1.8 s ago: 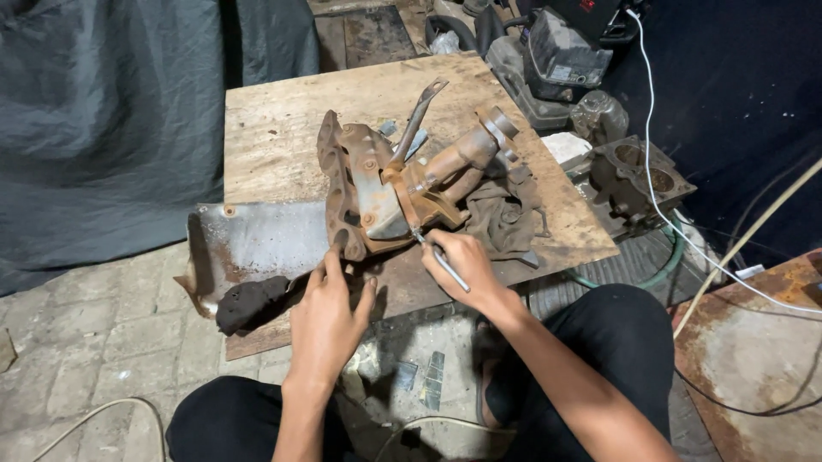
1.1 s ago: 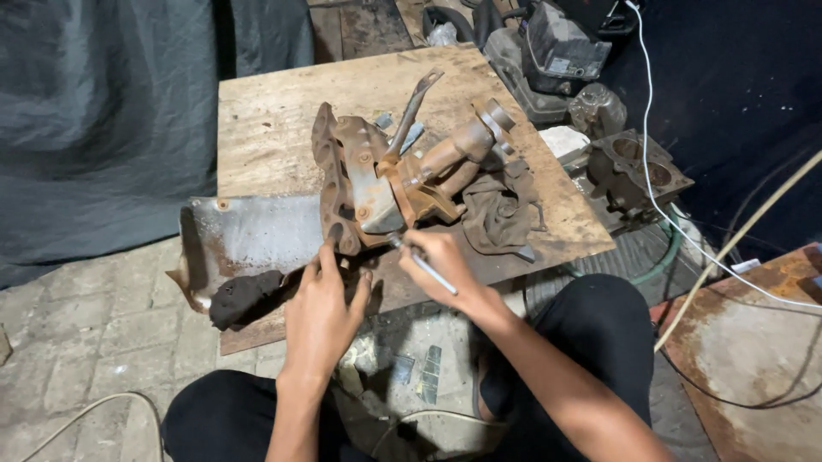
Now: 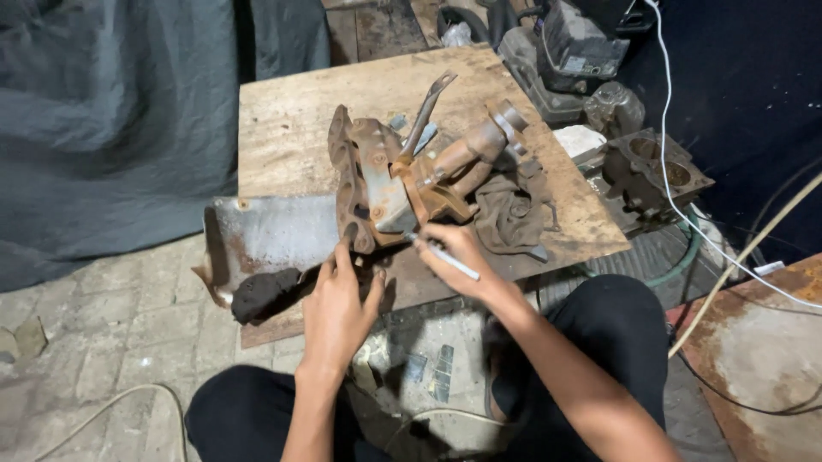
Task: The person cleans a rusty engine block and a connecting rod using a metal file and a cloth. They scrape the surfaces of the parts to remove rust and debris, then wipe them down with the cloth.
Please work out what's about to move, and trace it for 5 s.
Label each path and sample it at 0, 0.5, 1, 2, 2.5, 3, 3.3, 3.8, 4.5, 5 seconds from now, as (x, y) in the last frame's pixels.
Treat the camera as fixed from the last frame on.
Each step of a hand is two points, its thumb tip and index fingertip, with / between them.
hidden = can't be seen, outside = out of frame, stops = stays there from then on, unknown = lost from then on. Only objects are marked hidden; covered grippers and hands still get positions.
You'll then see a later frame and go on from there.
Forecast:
slim silver scraping tool: (446, 258) (449, 264) (435, 272) (437, 264) (441, 257) (456, 246) (444, 254) (436, 257) (449, 235) (443, 240)
left hand: (381, 275)/(347, 239) (385, 283)/(342, 242) (383, 266)/(344, 244) (373, 296)/(343, 244) (369, 275)/(347, 242) (375, 280)/(345, 236) stops
right hand: (417, 247)/(421, 255) (424, 249)/(427, 257) (414, 257)/(413, 255) (418, 247)/(423, 255) (419, 241)/(428, 254) (433, 239)/(434, 250) (414, 247)/(419, 260) (403, 250)/(406, 258) (426, 232)/(437, 244) (412, 242)/(410, 250)

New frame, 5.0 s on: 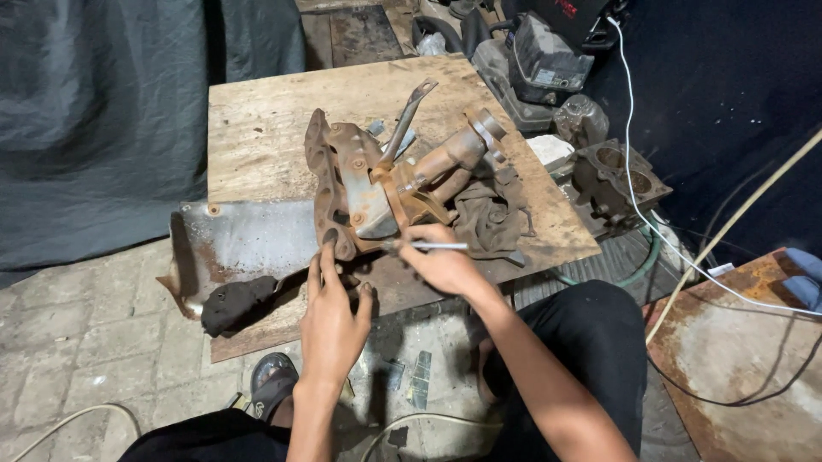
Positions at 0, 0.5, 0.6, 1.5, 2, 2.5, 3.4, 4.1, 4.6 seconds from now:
slim silver scraping tool: (429, 245) (420, 249) (406, 253) (398, 262) (435, 257) (430, 246) (441, 250) (513, 137) (495, 147)
left hand: (363, 292)/(322, 245) (361, 289)/(325, 244) (363, 291)/(327, 244) (364, 293)/(326, 244) (364, 291)/(329, 243) (365, 293)/(328, 245) (360, 294)/(318, 244) (353, 252)/(332, 237) (354, 245)/(334, 230)
right hand: (399, 247)/(397, 255) (387, 247)/(391, 264) (373, 241)/(380, 263) (364, 242)/(376, 262) (405, 242)/(408, 258) (405, 228)/(410, 238) (415, 233)/(405, 232) (476, 119)/(482, 127) (468, 118)/(472, 130)

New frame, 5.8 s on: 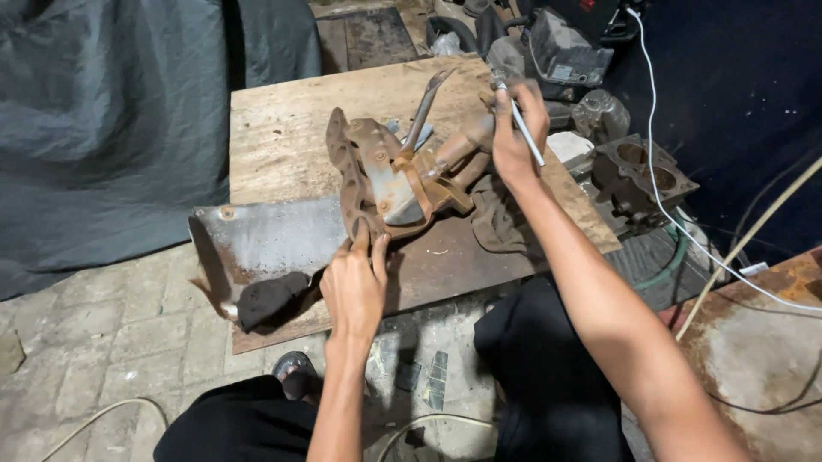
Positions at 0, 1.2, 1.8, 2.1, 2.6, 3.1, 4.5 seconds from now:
rusty exhaust manifold: (412, 176) (410, 163) (413, 160) (413, 159) (411, 161) (421, 159) (417, 157)
slim silver scraping tool: (521, 126) (500, 142) (516, 114) (519, 100) (523, 94) (534, 91) (525, 144)
curved metal heat shield: (263, 243) (246, 266) (254, 252) (250, 245) (257, 245) (265, 239) (259, 250)
black cloth: (271, 299) (307, 293) (266, 324) (259, 318) (249, 315) stops
left hand: (383, 237)/(359, 220) (329, 181)/(327, 167) (369, 209)/(356, 197) (373, 252)/(363, 192) (341, 252)/(355, 213) (363, 248)/(368, 213) (392, 234)/(358, 200)
right hand: (497, 92)/(500, 104) (479, 108)/(476, 113) (504, 78)/(494, 83) (511, 70)/(502, 83) (514, 64)/(500, 76) (521, 60)/(507, 73) (501, 104)/(492, 101)

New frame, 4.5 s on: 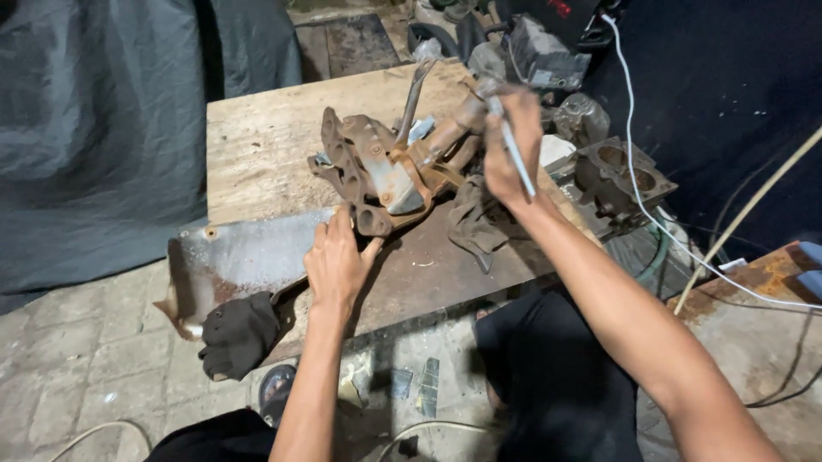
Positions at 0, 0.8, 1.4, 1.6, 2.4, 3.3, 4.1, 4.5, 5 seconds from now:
slim silver scraping tool: (514, 151) (406, 133) (411, 127) (412, 129) (410, 147) (415, 151) (410, 153) (434, 155) (433, 199)
rusty connecting rod: (326, 173) (326, 173) (326, 173) (326, 173) (315, 171) (293, 173) (251, 154) (326, 136) (353, 218)
black cloth: (239, 334) (239, 334) (206, 330) stops
left hand: (381, 243)/(346, 209) (351, 241)/(339, 235) (345, 270)/(333, 263) (344, 273)/(331, 268) (339, 193)/(311, 194) (270, 181)/(272, 171) (236, 167)/(229, 158) (305, 160)/(311, 160) (331, 240)/(343, 241)
right hand: (489, 112)/(479, 109) (388, 124)/(398, 141) (389, 114)/(401, 138) (388, 117)/(400, 138) (385, 133)/(392, 143) (387, 131)/(397, 156) (386, 137)/(393, 147) (403, 128)/(410, 142) (463, 243)/(468, 236)

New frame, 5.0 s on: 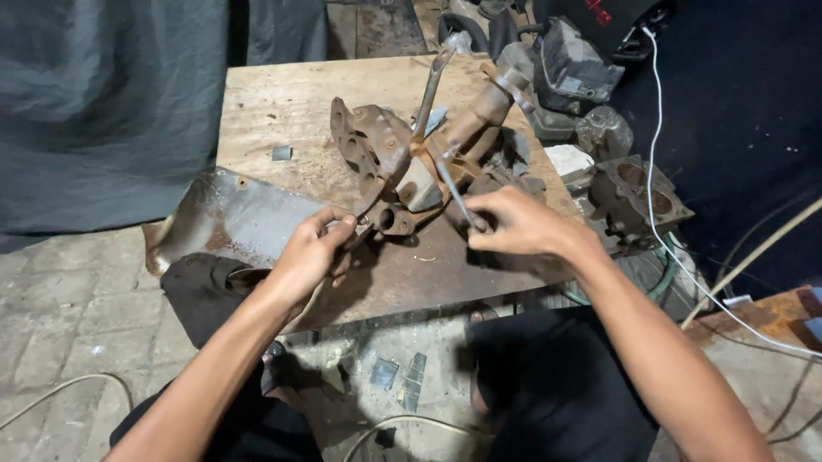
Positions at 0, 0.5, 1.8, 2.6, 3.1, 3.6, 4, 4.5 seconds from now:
slim silver scraping tool: (453, 193) (446, 234) hidden (417, 251) (409, 243) (450, 231) (416, 207) (391, 207)
rusty connecting rod: (372, 201) (395, 216) (412, 238) (397, 231) (389, 224) (371, 219) (364, 221) (355, 220)
dirty brown rag: (505, 186) (505, 186) (505, 186) (501, 213) (501, 206) stops
left hand: (346, 221)/(357, 225) (372, 239)/(378, 247) (408, 267)/(410, 275) (404, 261)/(401, 269) (400, 250)/(391, 267) (383, 246)/(372, 267) (377, 253)/(370, 270) (367, 250)/(364, 265)
right hand: (476, 241)/(482, 235) (487, 260)/(487, 250) (437, 244)/(441, 224) (478, 202)/(473, 193) (424, 260)/(433, 240) (492, 215)/(479, 217) (416, 215)/(414, 208) (378, 204)/(394, 196)

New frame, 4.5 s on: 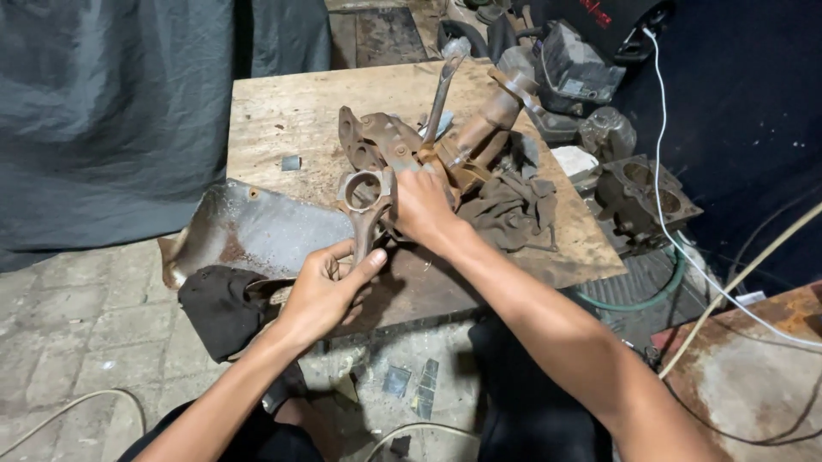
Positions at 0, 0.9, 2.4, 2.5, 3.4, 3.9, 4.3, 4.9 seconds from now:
slim silver scraping tool: (392, 210) (350, 210) stops
rusty connecting rod: (365, 225) (403, 220) (422, 227) (422, 226) (418, 228) (418, 233) (411, 231) (416, 236)
dirty brown rag: (509, 210) (503, 208) (512, 179) (518, 175) (623, 127) (636, 128) (590, 150) (513, 199)
dark-handled wire brush: (495, 256) (495, 256) (500, 236) (501, 234) (599, 150) (604, 148) (556, 185) (521, 225)
left hand: (377, 254)/(375, 269) (413, 247)/(410, 269) (430, 250)/(426, 271) (430, 251)/(428, 272) (427, 250)/(423, 274) (428, 257)/(427, 276) (422, 255)/(420, 275) (429, 269)/(429, 286)
right hand: (384, 206)/(400, 198) (496, 217)/(507, 169) (522, 166)/(517, 161) (533, 157)/(516, 150) (616, 152)/(603, 146) (655, 117)/(624, 142) (617, 130)/(594, 133) (569, 132)/(553, 133)

